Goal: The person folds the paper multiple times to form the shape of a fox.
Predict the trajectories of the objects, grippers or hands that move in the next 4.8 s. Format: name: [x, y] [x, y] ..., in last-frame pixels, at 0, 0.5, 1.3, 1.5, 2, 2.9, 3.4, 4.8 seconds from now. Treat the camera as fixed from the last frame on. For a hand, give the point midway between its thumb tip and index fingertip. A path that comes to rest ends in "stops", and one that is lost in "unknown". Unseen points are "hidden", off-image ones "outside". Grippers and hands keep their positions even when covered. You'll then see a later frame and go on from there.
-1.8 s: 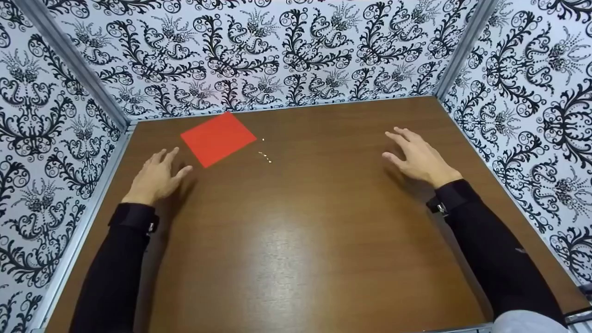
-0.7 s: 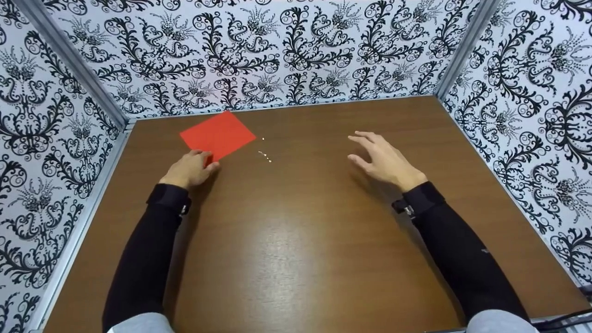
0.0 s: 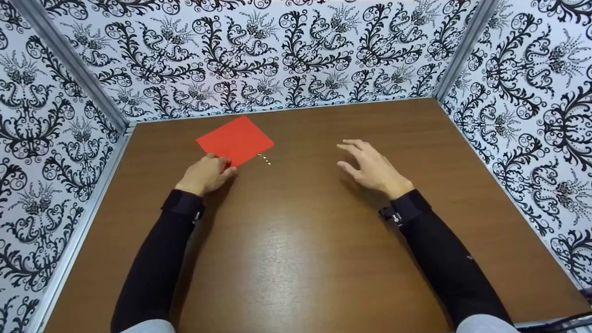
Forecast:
red square origami paper: [235, 142] [268, 149] [292, 162] [293, 164] [296, 167] [305, 187] [308, 192] [300, 180]
left hand: [234, 168] [261, 175] [287, 191] [291, 195] [293, 196] [297, 187] [302, 193] [293, 187]
right hand: [340, 156] [333, 158] [313, 163] [313, 169] [316, 175] [323, 190] [325, 192] [318, 194]

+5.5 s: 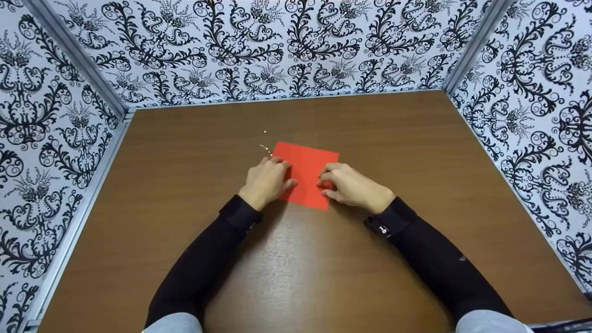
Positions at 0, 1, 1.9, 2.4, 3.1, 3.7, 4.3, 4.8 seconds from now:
left hand: [294, 177] [280, 155] [285, 149] [286, 148] [284, 138] [285, 146] [298, 157] [306, 172]

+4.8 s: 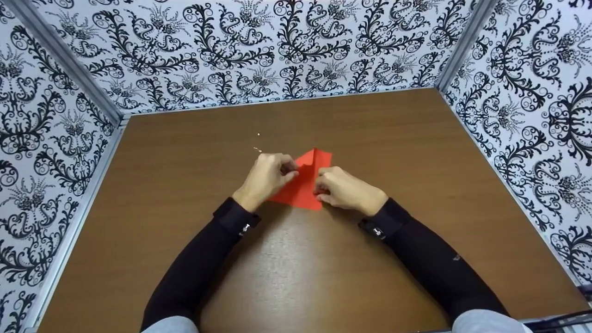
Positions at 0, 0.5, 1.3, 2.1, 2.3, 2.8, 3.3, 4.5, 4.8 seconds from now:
left hand: [299, 174] [301, 181] [302, 192] [304, 200] [305, 201] [307, 203] stops

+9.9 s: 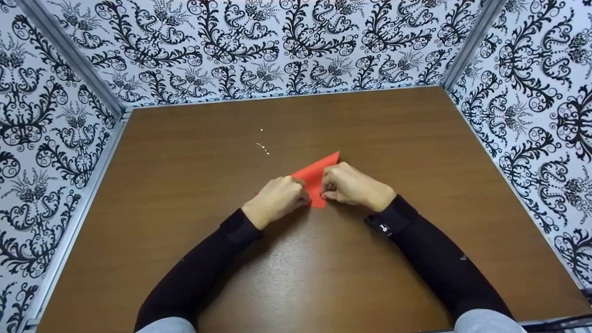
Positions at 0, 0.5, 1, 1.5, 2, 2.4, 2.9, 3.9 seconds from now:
right hand: [324, 199] [325, 191] [315, 174] [299, 175] [297, 174] [297, 173] [297, 171] [301, 169]

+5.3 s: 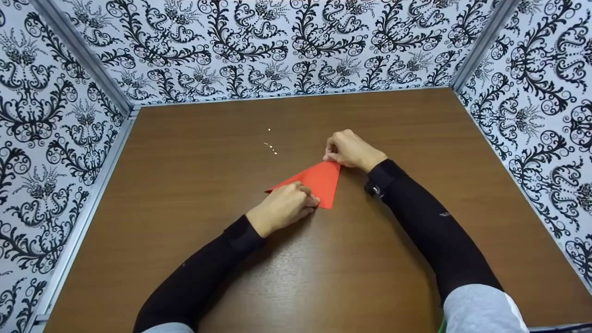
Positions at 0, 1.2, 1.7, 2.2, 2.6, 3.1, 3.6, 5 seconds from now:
right hand: [328, 160] [342, 153] [348, 151] [351, 150] [343, 156] [330, 174] [328, 184] [327, 191]

